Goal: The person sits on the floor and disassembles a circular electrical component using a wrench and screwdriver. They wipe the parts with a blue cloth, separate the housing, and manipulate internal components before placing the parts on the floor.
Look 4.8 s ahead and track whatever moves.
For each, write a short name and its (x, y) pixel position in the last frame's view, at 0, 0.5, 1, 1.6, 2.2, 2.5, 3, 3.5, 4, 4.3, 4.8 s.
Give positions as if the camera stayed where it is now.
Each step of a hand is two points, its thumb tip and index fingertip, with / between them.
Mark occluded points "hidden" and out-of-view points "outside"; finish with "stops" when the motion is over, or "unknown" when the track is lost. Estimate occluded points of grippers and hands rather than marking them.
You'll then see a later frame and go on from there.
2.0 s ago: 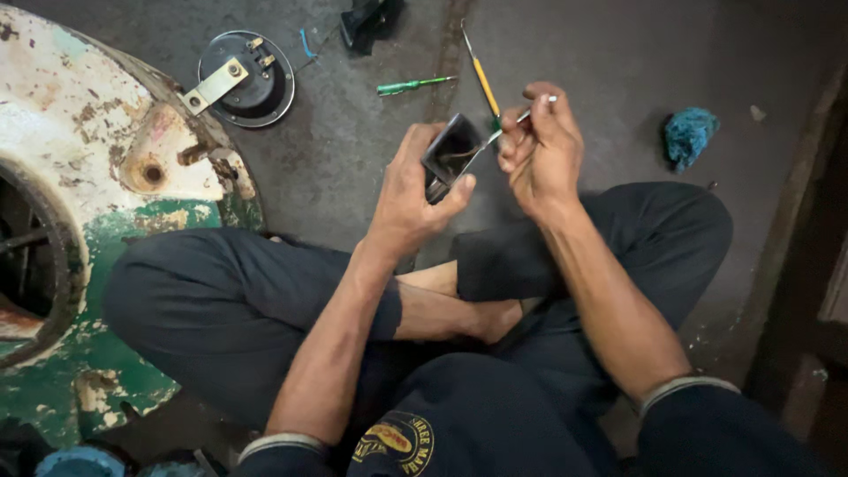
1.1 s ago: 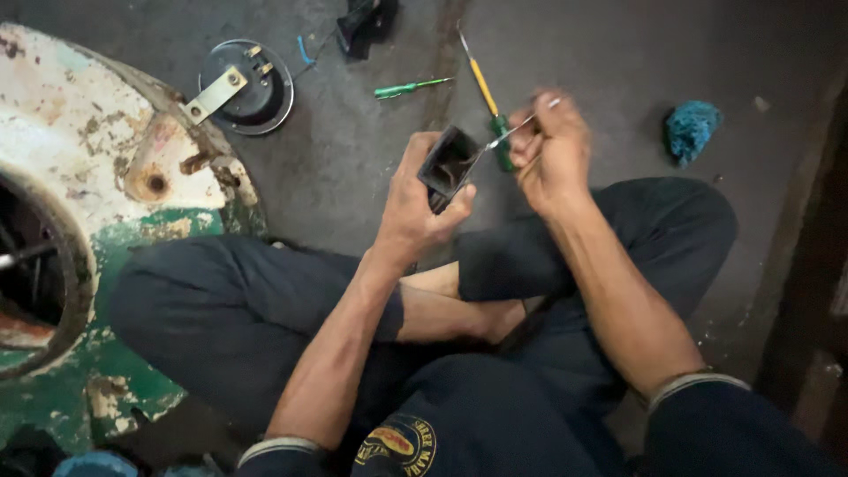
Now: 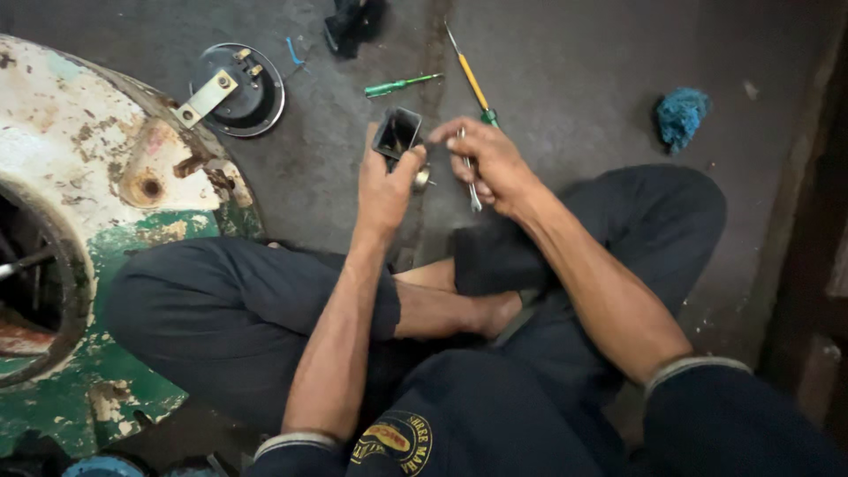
black and silver snail horn: (401, 143) (409, 145) (401, 146) (399, 149) (399, 148) (403, 151) (404, 148) (398, 145) (394, 143) (413, 150) (434, 158)
small silver wrench: (469, 170) (474, 164) (460, 169) (445, 179) (443, 181) (450, 182) (457, 162) (446, 171) (462, 143) (475, 121) (479, 114)
left hand: (420, 151)/(409, 141) (419, 154)/(410, 142) (418, 153)/(408, 141) (413, 151)/(404, 139) (412, 150)/(403, 141) (413, 149)/(404, 137) (412, 149)/(404, 137) (408, 147)/(402, 137) (402, 147)/(386, 121) (423, 171)/(392, 124) (442, 184)/(413, 132)
right hand: (455, 142)/(438, 145) (453, 137)/(442, 139) (449, 140)/(437, 140) (438, 151)/(431, 152) (433, 152)/(427, 154) (429, 155)/(425, 155) (435, 145)/(427, 146) (433, 153)/(427, 152) (457, 117)/(450, 114) (487, 91)/(479, 90) (501, 83)/(494, 87)

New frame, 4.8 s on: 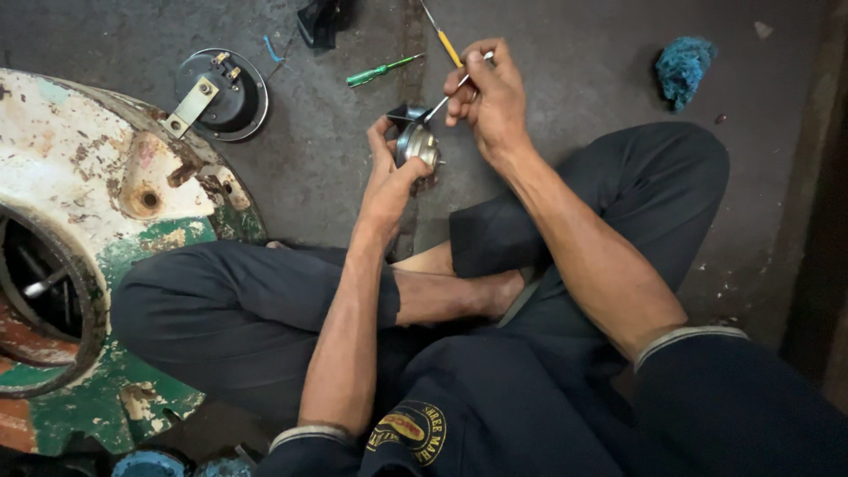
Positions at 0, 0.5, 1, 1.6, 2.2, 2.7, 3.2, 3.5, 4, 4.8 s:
small silver wrench: (456, 89) (443, 112) (444, 105) (426, 120) (444, 115) (445, 117) (443, 121) (444, 101) (460, 99) (446, 110)
left hand: (424, 165)/(392, 116) (429, 175)/(394, 114) (435, 167)/(402, 117) (430, 155)/(397, 133) (439, 151)/(413, 123) (440, 152)/(414, 124) (439, 150)/(416, 117) (433, 148)/(410, 123) (434, 148)/(410, 124) (433, 146)/(405, 118)
right hand: (474, 53)/(467, 58) (458, 78)/(451, 84) (445, 72)/(443, 71) (419, 114)/(418, 107) (475, 57)/(459, 80) (461, 74)/(454, 92) (453, 88)/(448, 99) (437, 89)/(444, 81) (467, 70)/(464, 76) (452, 75)/(452, 82)

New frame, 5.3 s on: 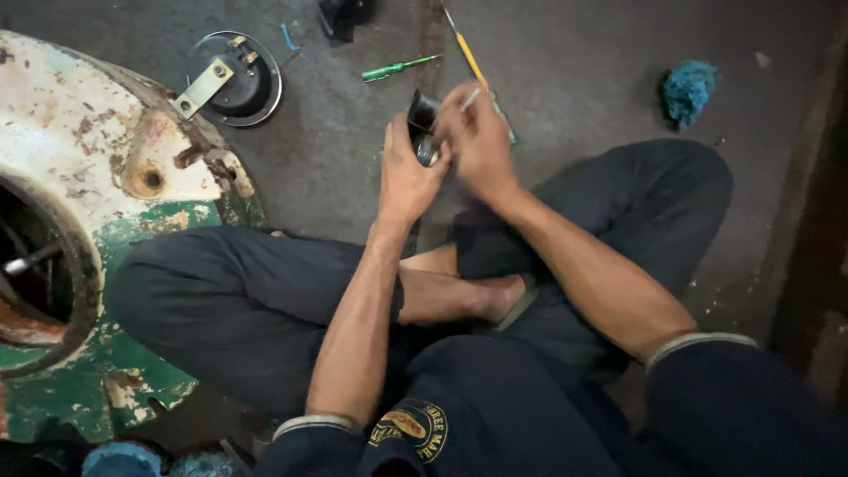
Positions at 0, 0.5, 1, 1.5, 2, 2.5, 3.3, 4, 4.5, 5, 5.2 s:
black and silver snail horn: (423, 127) (387, 133) (388, 138) (389, 138) (385, 141) (388, 139) (366, 133) (349, 125) (348, 126) (380, 126) (366, 117)
small silver wrench: (462, 109) (440, 167) (437, 165) (444, 144) (428, 145) (430, 143) (418, 167) (409, 180) (418, 161) (428, 141) (434, 135)
left hand: (441, 147)/(413, 107) (408, 157)/(364, 104) (408, 155)/(367, 117) (406, 158)/(363, 119) (403, 158)/(360, 117) (402, 158)/(361, 118) (387, 152)/(348, 115) (373, 146)/(317, 98) (373, 150)/(322, 105) (396, 144)/(364, 108) (388, 123)/(363, 106)
right hand: (453, 109)/(451, 112) (419, 145)/(406, 147) (421, 148)/(408, 145) (421, 140)/(409, 142) (418, 148)/(406, 148) (416, 144)/(406, 139) (417, 180)/(415, 177) (400, 191)/(396, 179) (418, 192)/(401, 144) (405, 151)/(404, 135) (404, 154)/(414, 114)

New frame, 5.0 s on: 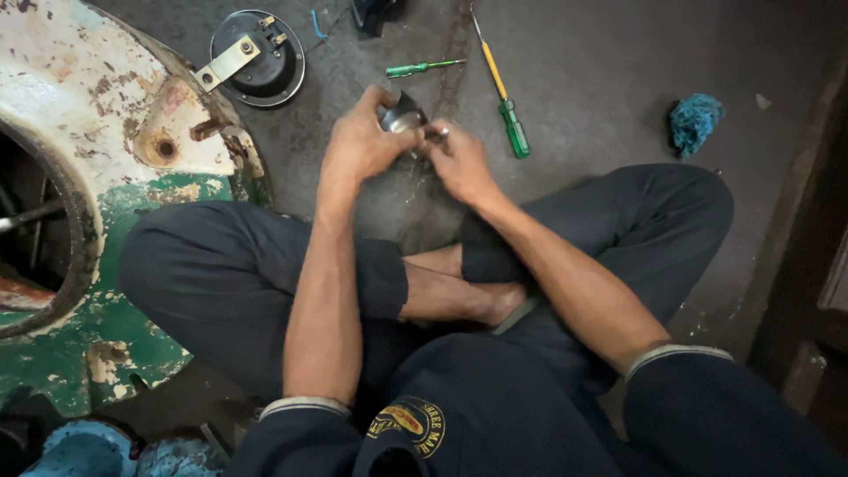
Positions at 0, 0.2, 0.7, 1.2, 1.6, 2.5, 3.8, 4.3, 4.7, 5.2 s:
black and silver snail horn: (400, 117) (390, 104) (402, 111) (407, 108) (432, 126) (447, 150) (464, 152) (470, 158) (466, 141) (474, 148)
small silver wrench: (444, 138) (450, 133) (440, 144) (486, 105) (486, 104) (487, 116) (503, 103) (493, 100) (519, 72) (503, 99)
left hand: (414, 135)/(386, 97) (413, 112)/(388, 94) (433, 136)/(397, 79) (435, 126)/(420, 72) (452, 152)/(450, 91) (461, 172)/(470, 115) (491, 156)/(471, 119) (499, 181)/(475, 121) (491, 163)/(467, 99) (493, 170)/(483, 107)
right hand: (420, 144)/(421, 129) (419, 147)/(434, 110) (415, 148)/(415, 132) (494, 83)/(483, 68) (505, 75)/(490, 72) (506, 85)/(502, 93) (519, 79)/(518, 88) (491, 75)/(494, 80) (524, 47)/(522, 53) (510, 73)/(509, 80)

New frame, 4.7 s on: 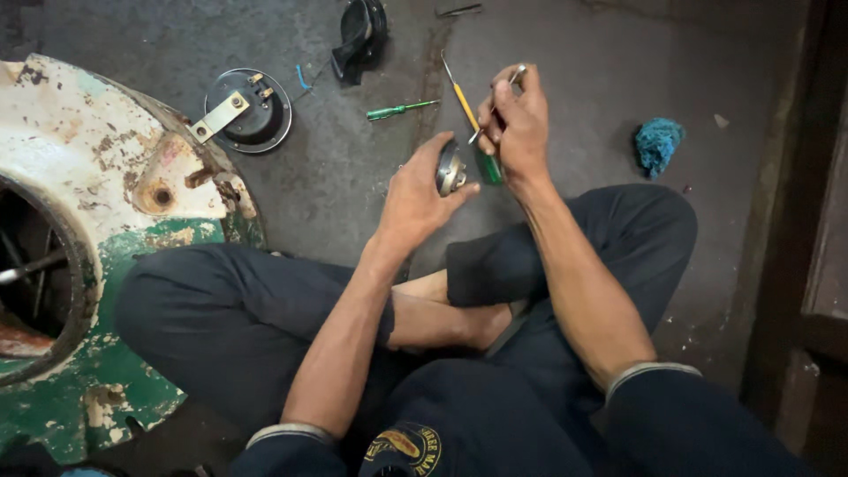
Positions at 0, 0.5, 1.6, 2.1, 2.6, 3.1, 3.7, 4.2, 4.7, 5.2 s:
small silver wrench: (496, 105) (484, 129) (490, 123) (486, 136) (487, 122) (486, 135) (497, 124) (493, 130) (496, 125) (487, 131)
left hand: (476, 190)/(449, 132) (477, 196)/(463, 140) (469, 200)/(459, 143) (478, 199)/(463, 138) (473, 195)/(461, 137) (475, 201)/(466, 137) (473, 199)/(460, 137) (475, 203)/(465, 143) (473, 197)/(461, 134) (474, 202)/(466, 139)
right hand: (498, 83)/(497, 88) (488, 105)/(488, 111) (489, 110)/(489, 114) (496, 109)/(495, 116) (483, 115)/(484, 114) (492, 114)/(490, 120) (498, 110)/(498, 110) (499, 108)/(494, 112) (506, 100)/(500, 105) (497, 106)/(490, 113)

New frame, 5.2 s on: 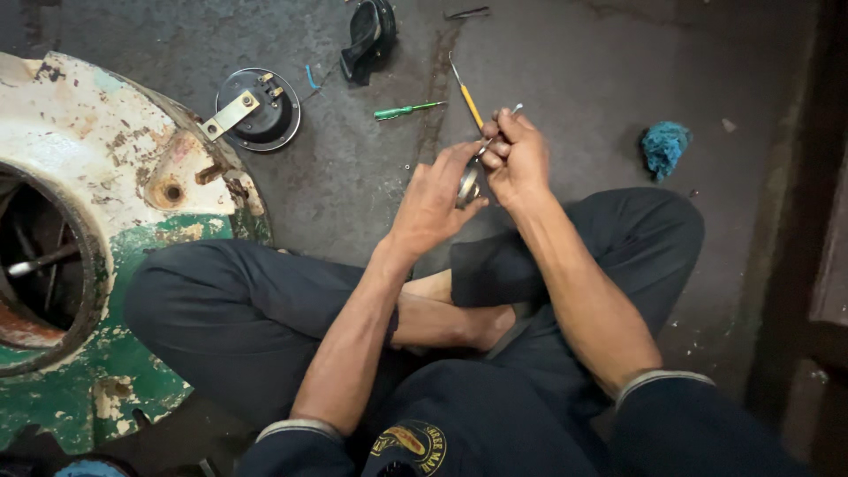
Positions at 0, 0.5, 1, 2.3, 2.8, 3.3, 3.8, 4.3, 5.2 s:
black and silver snail horn: (469, 183) (465, 182) (464, 178) (442, 174) stops
small silver wrench: (496, 135) (493, 136) (510, 126) (477, 160) (482, 147) (477, 152) (484, 136) (472, 153) (478, 149)
left hand: (482, 206)/(475, 143) (480, 206)/(472, 143) (480, 201)/(468, 137) (457, 189)/(443, 131) stops
right hand: (507, 110)/(499, 116) (498, 113)/(493, 120) (516, 107)/(510, 114) (456, 145)/(455, 165) (467, 139)/(455, 147) (457, 138)/(451, 151) (465, 128)/(454, 139) (448, 147)/(452, 150) (451, 143)/(454, 144)

